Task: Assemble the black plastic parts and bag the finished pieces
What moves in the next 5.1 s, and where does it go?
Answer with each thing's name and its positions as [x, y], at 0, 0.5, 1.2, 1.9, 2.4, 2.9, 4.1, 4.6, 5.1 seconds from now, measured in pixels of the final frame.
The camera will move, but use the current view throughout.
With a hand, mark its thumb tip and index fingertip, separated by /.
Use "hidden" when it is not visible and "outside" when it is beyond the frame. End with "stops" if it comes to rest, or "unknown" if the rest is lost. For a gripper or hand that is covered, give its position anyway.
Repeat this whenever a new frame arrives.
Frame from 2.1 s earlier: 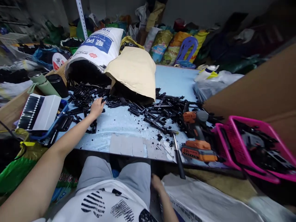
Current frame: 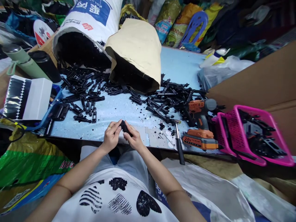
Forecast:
flat black plastic base piece: [125, 128] [128, 133] [111, 132] [114, 131] [113, 132] [124, 129] stops
short black plastic link: [121, 125] hidden hidden hidden hidden [114, 135] stops
long black plastic arm: hidden [153, 99] [155, 113] [140, 140] [141, 136] [143, 135] [140, 140] stops
left hand: [120, 127]/[123, 119] [123, 130]/[129, 128] [131, 123]/[132, 122] [125, 133]/[128, 130] [126, 139]/[126, 131] [135, 114]/[137, 109] [113, 122]/[112, 125] [114, 124]/[113, 124] [113, 125]/[113, 128]
right hand: [124, 133]/[124, 121] [150, 91]/[151, 95] [146, 121]/[143, 108] [137, 143]/[139, 139] [134, 139]/[135, 136] [139, 137]/[141, 133] [157, 122]/[158, 120] [159, 124]/[158, 122] [135, 129]/[136, 130]

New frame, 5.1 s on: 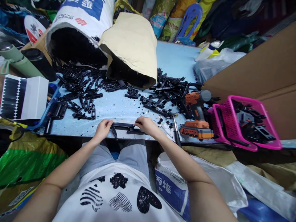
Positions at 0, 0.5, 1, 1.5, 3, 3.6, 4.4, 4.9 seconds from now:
flat black plastic base piece: [123, 125] [123, 127] [126, 125] [128, 125] [124, 125] [126, 131] [118, 105] [116, 100]
long black plastic arm: [138, 132] [138, 132] [138, 132] [138, 132] [138, 132] [138, 134] [120, 107] [116, 104]
flat black plastic base piece: hidden hidden hidden hidden hidden hidden [139, 87] [142, 80]
left hand: [112, 120]/[113, 124] [116, 133]/[112, 135] [116, 133]/[114, 135] [119, 134]/[115, 135] [118, 132]/[116, 132] [130, 127]/[123, 127] [127, 109]/[122, 101] [136, 93]/[139, 93]
right hand: [134, 123]/[135, 124] [135, 131]/[133, 125] [117, 132]/[111, 127] [106, 120]/[104, 120] [117, 127]/[113, 120] [140, 137]/[148, 135] [137, 87]/[137, 85] [141, 87]/[142, 86]

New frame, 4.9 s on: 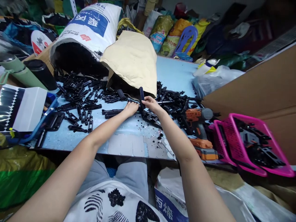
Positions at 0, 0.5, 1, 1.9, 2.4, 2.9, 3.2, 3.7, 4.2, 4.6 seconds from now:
flat black plastic base piece: [142, 94] [123, 138] [126, 136] [120, 141] [118, 139] [112, 141] [112, 141] [114, 140] [123, 140] [123, 140]
short black plastic link: [135, 104] [111, 131] [117, 135] [112, 139] hidden hidden hidden hidden [116, 147] [116, 147]
left hand: [136, 107]/[138, 107] [111, 133]/[113, 131] [118, 140]/[120, 132] [116, 139]/[116, 129] [121, 141]/[125, 136] [128, 151]/[127, 139] [128, 149]/[127, 140] [133, 149]/[130, 138] [120, 103]/[118, 96] [107, 99]/[106, 96]
right hand: [141, 101]/[142, 100] [123, 144]/[123, 135] [123, 141]/[120, 129] [134, 130]/[132, 124] [140, 146]/[142, 142] [135, 149]/[138, 145] [135, 147]/[137, 143] [136, 146]/[140, 142] [138, 150]/[140, 145] [135, 119]/[134, 117]

